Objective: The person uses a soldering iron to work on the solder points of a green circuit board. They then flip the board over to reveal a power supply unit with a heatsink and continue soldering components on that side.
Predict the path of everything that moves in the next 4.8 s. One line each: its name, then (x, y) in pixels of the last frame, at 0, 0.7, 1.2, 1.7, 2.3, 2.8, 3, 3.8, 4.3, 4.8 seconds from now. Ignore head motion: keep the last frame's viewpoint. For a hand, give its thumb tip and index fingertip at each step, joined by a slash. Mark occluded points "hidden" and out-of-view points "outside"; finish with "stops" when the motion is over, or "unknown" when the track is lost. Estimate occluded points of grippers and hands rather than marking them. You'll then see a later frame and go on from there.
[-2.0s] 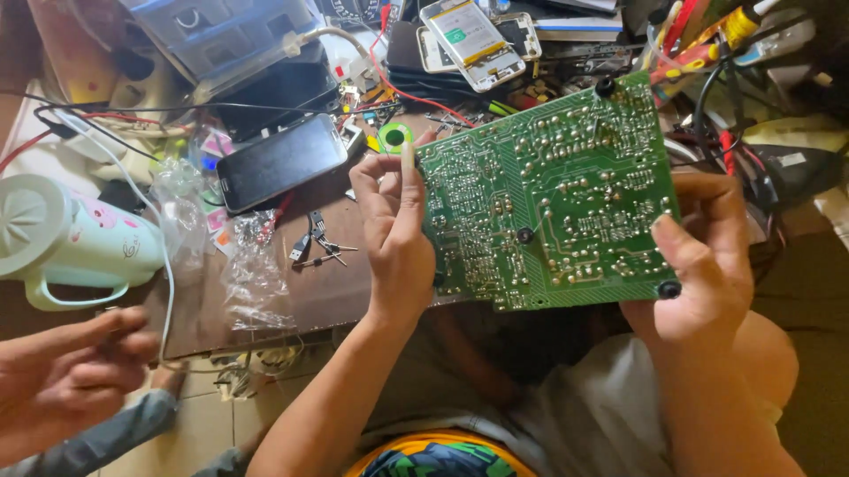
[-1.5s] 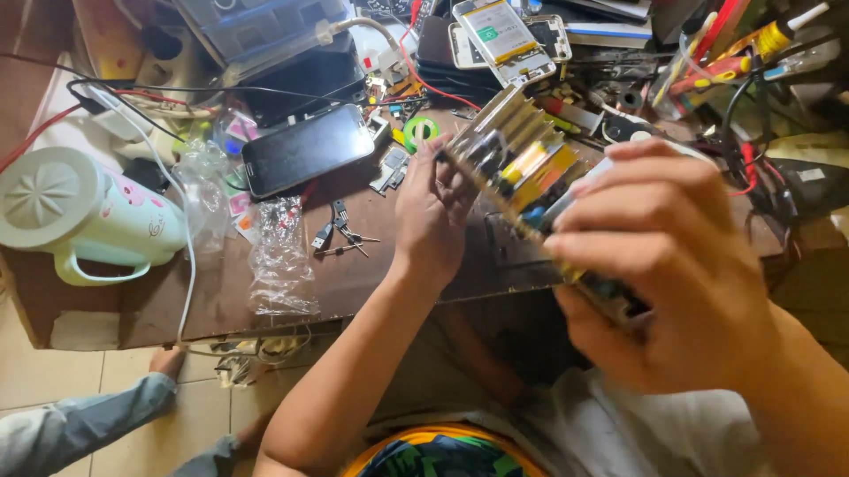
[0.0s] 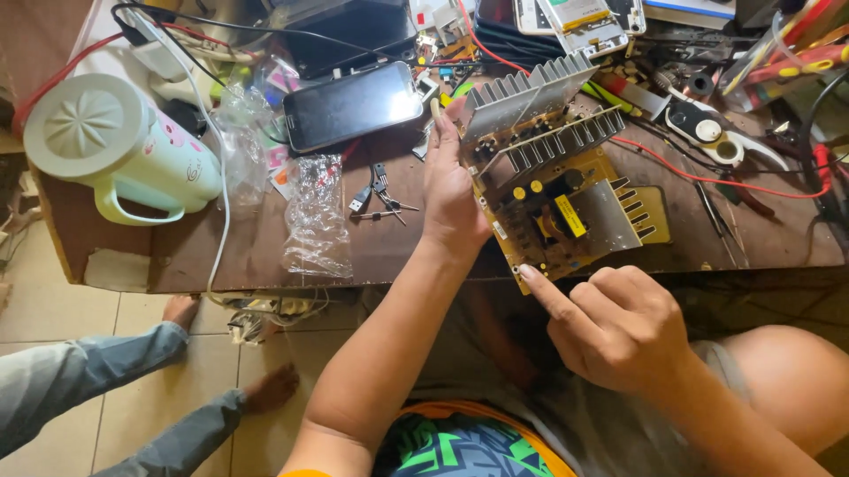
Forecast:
circuit board with heatsinks: (550, 179) (548, 179) (548, 177) (547, 176) (547, 180) (549, 181) (550, 178) (541, 191) (554, 190) (586, 213)
left hand: (440, 118)/(464, 101) (440, 121)/(463, 102) (440, 119)/(465, 101) (440, 120)/(466, 99) (438, 120)/(466, 101) (438, 122)/(466, 104) (440, 122)/(466, 102) (449, 130)/(472, 103) (448, 117)/(494, 85) (466, 114)/(512, 82)
right hand: (557, 303)/(525, 270) (586, 284)/(547, 251) (581, 282)/(540, 239) (563, 282)/(529, 240) (550, 280)/(524, 229) (635, 271)/(624, 235) (689, 227)/(717, 175) (596, 301)/(629, 193) (578, 270)/(609, 198) (646, 265)/(655, 216)

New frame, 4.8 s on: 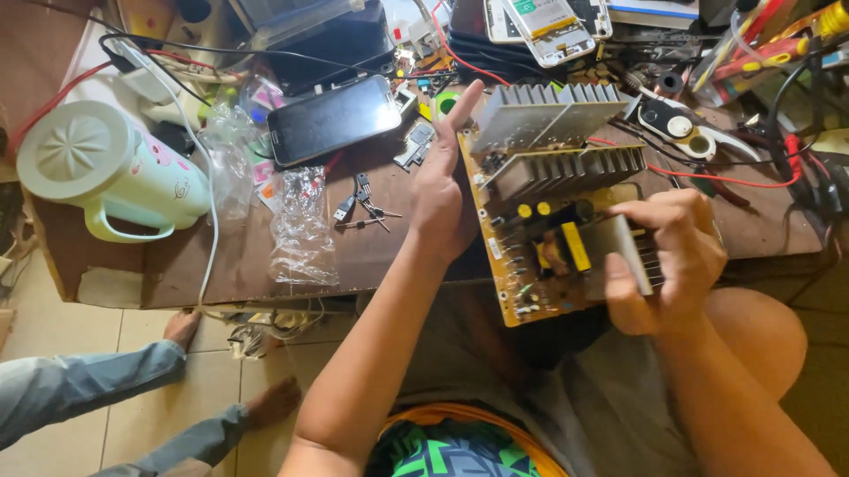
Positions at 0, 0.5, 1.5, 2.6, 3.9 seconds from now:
circuit board with heatsinks: (557, 212) (723, 173) (600, 200) (532, 202) (533, 187)
left hand: (435, 122)/(479, 89) (531, 139)/(502, 94) (495, 124)/(493, 102) (524, 135)/(509, 149) (569, 197)/(541, 149)
right hand: (615, 259)/(622, 211) (778, 246)/(769, 196) (637, 253)/(655, 213) (642, 256)/(671, 193) (581, 275)/(599, 274)

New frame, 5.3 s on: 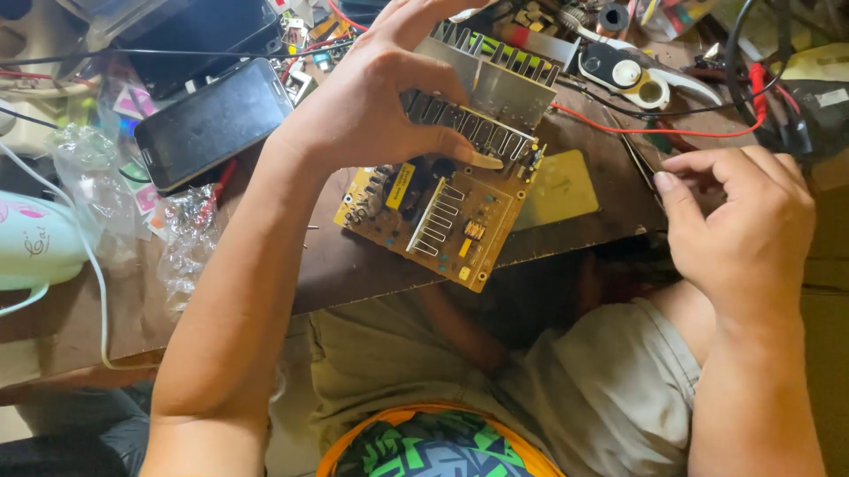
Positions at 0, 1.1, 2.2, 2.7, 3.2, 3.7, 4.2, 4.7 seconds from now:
metal tweezers: (645, 168) (674, 196) (456, 247) (463, 241) (469, 240) (478, 236) stops
orange and black soldering iron: hidden hidden hidden hidden (807, 161) (656, 276) (644, 249) (634, 243)
left hand: (479, 157)/(466, 116) (469, 243)/(458, 195) (457, 259)/(460, 253) (466, 252)/(467, 255) (468, 252)/(471, 252) (480, 252)/(480, 255) (492, 269)/(486, 261) (486, 265)/(488, 262)
right hand: (662, 174)/(670, 169) (699, 203)/(699, 200) unknown

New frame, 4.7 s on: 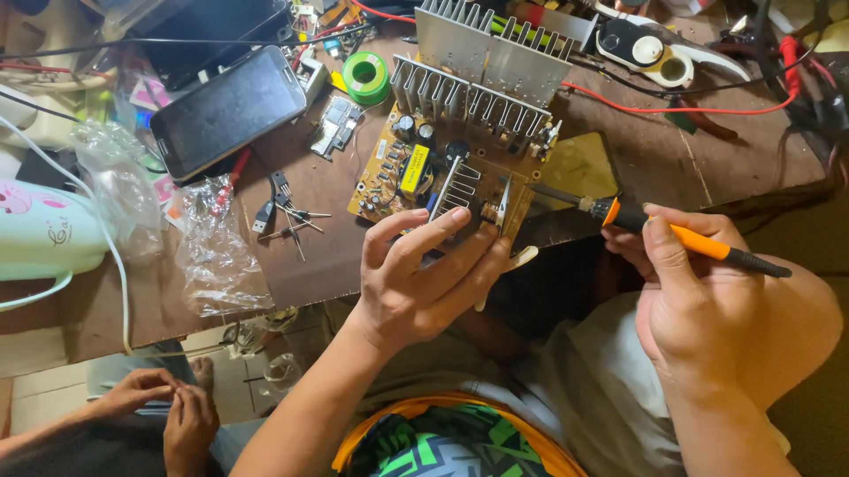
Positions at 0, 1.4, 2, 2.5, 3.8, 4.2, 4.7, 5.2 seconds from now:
orange and black soldering iron: (659, 228) (643, 227) (646, 223) (650, 211) (646, 216) (648, 215) (650, 213) (677, 190)
right hand: (656, 223)/(663, 219) (635, 219)/(643, 216) (640, 210)/(639, 216) (650, 204)/(654, 205) (643, 204)/(642, 204) (644, 205)/(646, 203) (649, 202)/(651, 201) (671, 176)/(665, 177)

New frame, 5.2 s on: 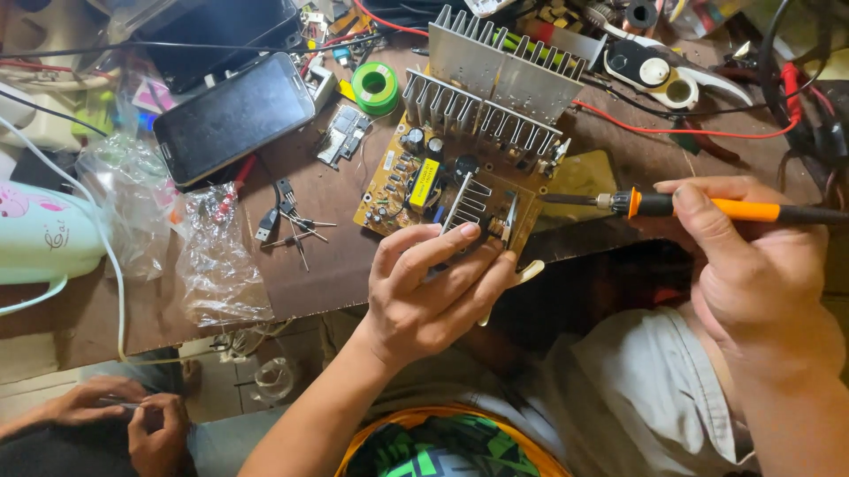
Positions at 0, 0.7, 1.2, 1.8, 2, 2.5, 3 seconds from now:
metal tweezers: (505, 236) (441, 264) (535, 188) (533, 238) (532, 256) (530, 305) (523, 274)
orange and black soldering iron: (687, 207) (724, 206) (730, 209) (728, 214) (720, 215) (704, 223) (701, 224)
left hand: (516, 268)/(515, 262) (428, 291)/(445, 267) (545, 216)/(503, 248) (499, 286)/(513, 218) (490, 267)/(511, 218) (551, 298)/(533, 284) (527, 309)/(522, 308)
right hand: (682, 193)/(676, 194) (734, 196)/(728, 194) (732, 196)/(732, 198) (733, 200)/(730, 200) (724, 205)/(719, 203) (703, 211)/(698, 207) (695, 213)/(692, 210)

